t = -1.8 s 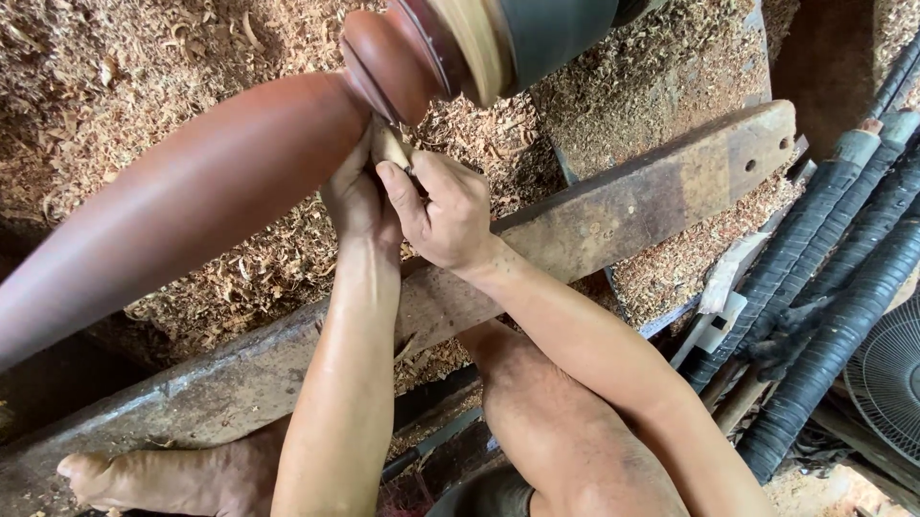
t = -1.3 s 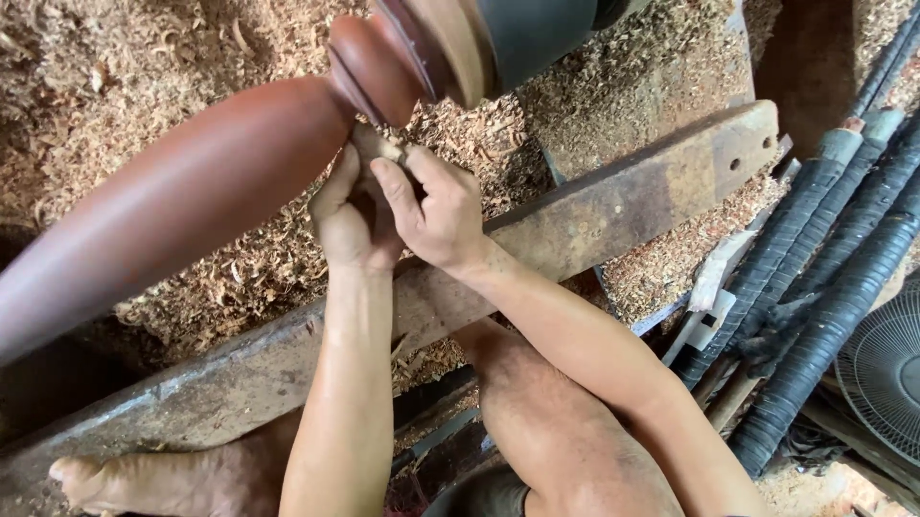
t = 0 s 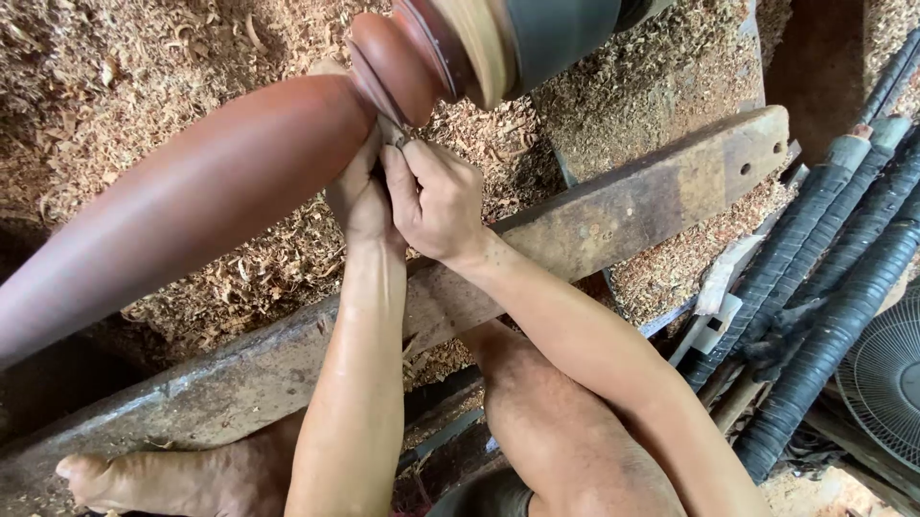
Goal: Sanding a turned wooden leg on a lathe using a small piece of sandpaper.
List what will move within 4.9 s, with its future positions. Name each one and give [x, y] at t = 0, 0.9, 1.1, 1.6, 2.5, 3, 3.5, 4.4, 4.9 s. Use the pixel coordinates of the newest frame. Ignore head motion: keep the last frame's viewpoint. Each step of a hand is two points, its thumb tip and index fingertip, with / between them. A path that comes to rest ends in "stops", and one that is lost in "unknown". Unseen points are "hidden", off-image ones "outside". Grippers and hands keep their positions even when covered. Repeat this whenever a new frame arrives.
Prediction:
small folded piece of sandpaper: [392, 134] [386, 128] [380, 129] [374, 133] [380, 126] [384, 126] [404, 132] hidden hidden
left hand: [370, 125]/[374, 112] [364, 132]/[372, 112] [362, 143]/[366, 118] [355, 151]/[357, 123] [365, 139]/[367, 111] [363, 131]/[368, 108] [382, 137]/[382, 111] [400, 119]/[317, 76] [367, 120]/[296, 66]
right hand: [390, 148]/[399, 166] [389, 146]/[400, 163] [388, 149]/[396, 158] [381, 151]/[391, 164] [386, 145]/[394, 157] [383, 145]/[396, 165] [402, 154]/[405, 169] [354, 145]/[341, 180] [362, 187]/[349, 87]

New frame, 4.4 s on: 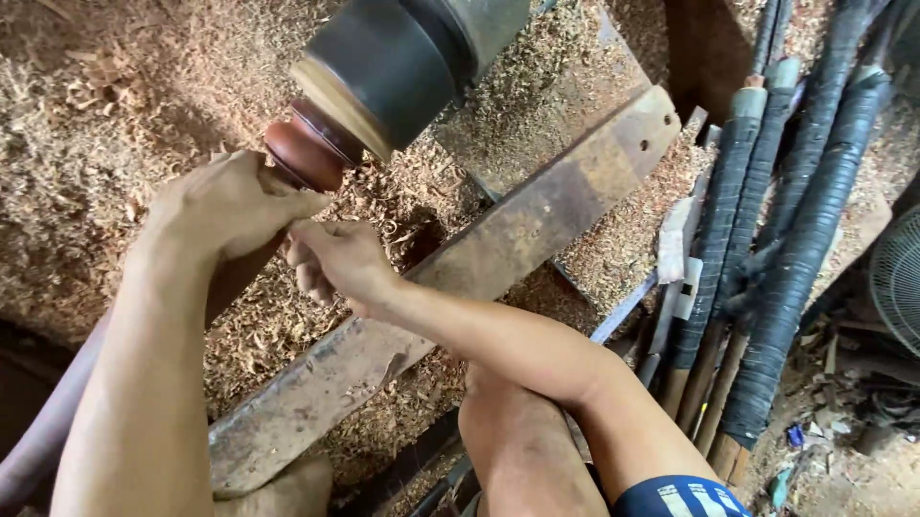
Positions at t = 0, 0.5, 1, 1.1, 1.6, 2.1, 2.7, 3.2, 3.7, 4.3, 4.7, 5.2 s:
small folded piece of sandpaper: hidden hidden [285, 212] [273, 226] [267, 234] [262, 242] hidden hidden hidden [368, 244] [366, 219] [330, 202]
left hand: [320, 203]/[258, 188] [300, 210]/[244, 186] [286, 217]/[233, 206] [284, 227]/[222, 208] [295, 195]/[243, 191] [253, 248]/[196, 197] [279, 219]/[225, 184] [303, 190]/[254, 177] [295, 336]/[215, 311] [361, 237]/[371, 213] [358, 194]/[365, 179] [342, 176]/[342, 166]
right hand: [298, 230]/[293, 260] [314, 260]/[288, 188] [316, 255]/[294, 175] [315, 254]/[295, 177] [317, 251]/[281, 179] [319, 243]/[288, 168] [318, 244]/[287, 168] [319, 234]/[288, 167] [299, 340]/[295, 307] [348, 273]/[384, 288] [329, 241]/[352, 232] [305, 230]/[301, 194]

